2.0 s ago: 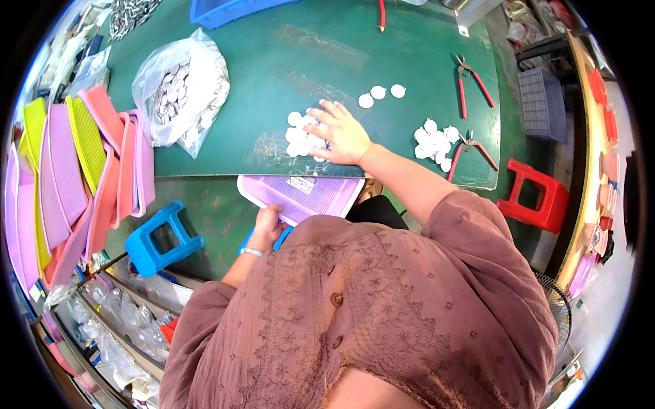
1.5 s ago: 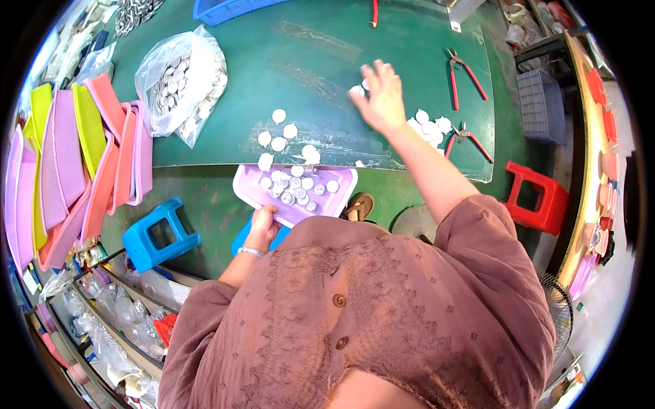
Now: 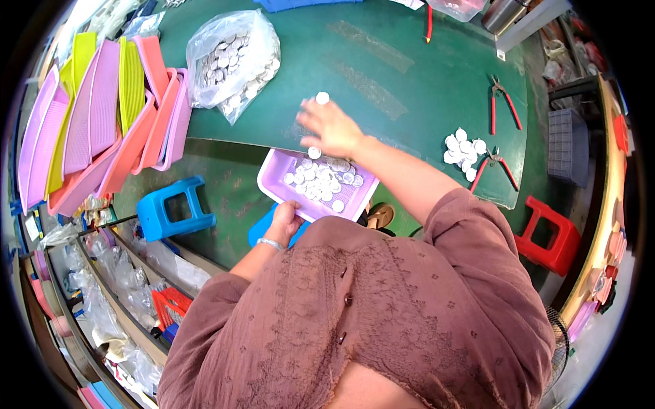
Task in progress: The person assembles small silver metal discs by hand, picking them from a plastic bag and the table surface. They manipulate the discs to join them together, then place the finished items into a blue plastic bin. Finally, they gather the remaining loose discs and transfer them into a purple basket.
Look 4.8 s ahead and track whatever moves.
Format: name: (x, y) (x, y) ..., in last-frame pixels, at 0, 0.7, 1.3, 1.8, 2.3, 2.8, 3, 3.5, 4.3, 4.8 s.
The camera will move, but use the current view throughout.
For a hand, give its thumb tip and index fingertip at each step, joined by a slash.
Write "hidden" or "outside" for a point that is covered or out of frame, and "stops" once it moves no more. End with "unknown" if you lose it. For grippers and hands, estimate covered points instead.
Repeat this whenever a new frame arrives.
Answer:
purple plastic basket: (318, 184) (276, 209) (299, 119) (323, 78) (324, 74) (326, 71) (325, 75) (326, 76) (322, 73) (327, 57)
large pile of silver discs: (320, 179) (280, 205) (302, 116) (329, 75) (330, 72) (330, 70) (330, 74) (332, 72) (329, 71) (335, 50)
small pile of silver discs: (464, 152) (464, 152) (464, 152) (457, 144) (442, 119) (437, 113) stops
left hand: (300, 204)/(302, 196) (267, 238)/(271, 231) (257, 140)/(264, 127) (288, 68)/(291, 65) (291, 57)/(296, 47) (293, 69)/(293, 59) (284, 93)/(283, 85) (283, 98)/(284, 93) (281, 99)/(280, 94) (300, 70)/(292, 50)
right hand: (306, 148)/(302, 121) (302, 194)/(318, 193) (428, 146)/(437, 136) (445, 141)/(471, 138) (430, 121)/(443, 110) (427, 116)/(440, 108) (428, 115)/(440, 106) (430, 112)/(438, 103) (434, 109)/(439, 107) (429, 116)/(440, 104)

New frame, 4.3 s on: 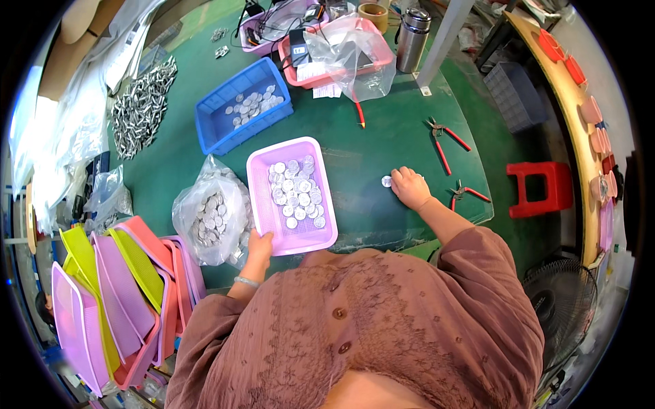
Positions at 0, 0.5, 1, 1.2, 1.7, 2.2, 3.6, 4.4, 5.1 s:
small pile of silver discs: (395, 182) (397, 189) (411, 192) (411, 192) (411, 192) (411, 192) (411, 192) (411, 192) (400, 192)
small clear zip bag: hidden hidden hidden hidden hidden hidden (343, 146) (357, 184) (363, 182)
large crumpled empty clear bag: (355, 61) (355, 61) (347, 36) (351, 15) (345, 20) (334, 30) (348, 64) stops
left hand: (270, 233)/(266, 227) (278, 214)/(262, 197) (341, 51)/(351, 54) (322, 19)/(334, 22) (328, 25)/(339, 31) (322, 55)/(321, 59) (336, 139)/(340, 144) (346, 183)/(346, 184) (368, 182)/(372, 171)
right hand: (394, 182)/(397, 178) (393, 195)/(397, 180) (392, 124)/(392, 120) (387, 89)/(383, 87) (354, 67)/(351, 66) (350, 70)/(349, 67) (373, 179)/(372, 166) (384, 190)/(390, 187) (391, 204)/(397, 184)

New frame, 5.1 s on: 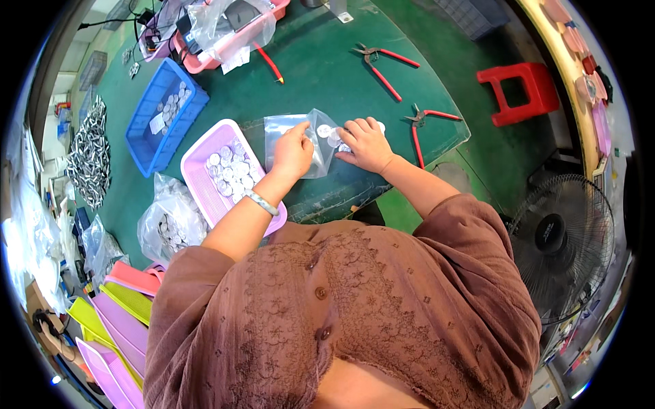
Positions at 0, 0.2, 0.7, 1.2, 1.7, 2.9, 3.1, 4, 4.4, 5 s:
small pile of silver discs: (346, 139) (346, 135) (348, 129) (348, 139) (345, 135) (327, 143) (320, 144) (358, 187) (367, 210) (366, 212)
small clear zip bag: (300, 142) (300, 143) (302, 144) (297, 151) (296, 155) (296, 160) (294, 159) (299, 161) stops
left hand: (305, 140)/(307, 126) (306, 141)/(307, 126) (317, 140)/(315, 119) (308, 149)/(296, 120) (310, 155)/(299, 126) (299, 159)/(293, 134) (297, 157)/(295, 135) (365, 190)/(374, 180) (356, 198)/(370, 189) (355, 199)/(371, 193)
right hand: (343, 155)/(340, 132) (344, 147)/(342, 135) (344, 100)/(342, 101) (362, 142)/(367, 112) (359, 147)/(373, 124) (335, 131)/(321, 118) (336, 144)/(323, 131) (361, 195)/(358, 183) (355, 168)/(354, 151) (343, 176)/(331, 166)

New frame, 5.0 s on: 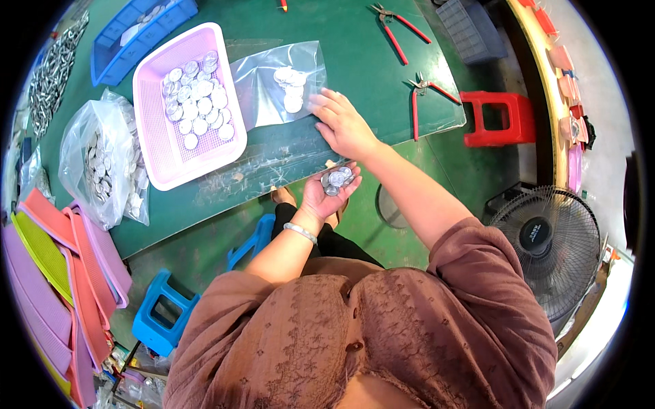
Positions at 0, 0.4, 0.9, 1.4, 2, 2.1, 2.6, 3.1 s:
small pile of silver discs: (337, 180) (328, 187) (304, 178) (251, 11) (323, 65) (322, 69) (321, 78) (266, 46)
small clear zip bag: (278, 84) (278, 84) (282, 87) (272, 65) (321, 104) (324, 102) (315, 70) (254, 49)
left hand: (327, 163)/(346, 159) (328, 172)/(345, 167) (304, 149)/(314, 155) outside (327, 42)/(335, 48) (327, 51)/(333, 56) (317, 70)/(313, 80) (226, 51)/(223, 54)
right hand: (322, 127)/(313, 110) (335, 191)/(331, 181) (324, 86)/(324, 89) (320, 84)/(319, 81) (332, 125)/(331, 126) (336, 121)/(335, 121) (339, 85)/(340, 82) (271, 99)/(268, 93)

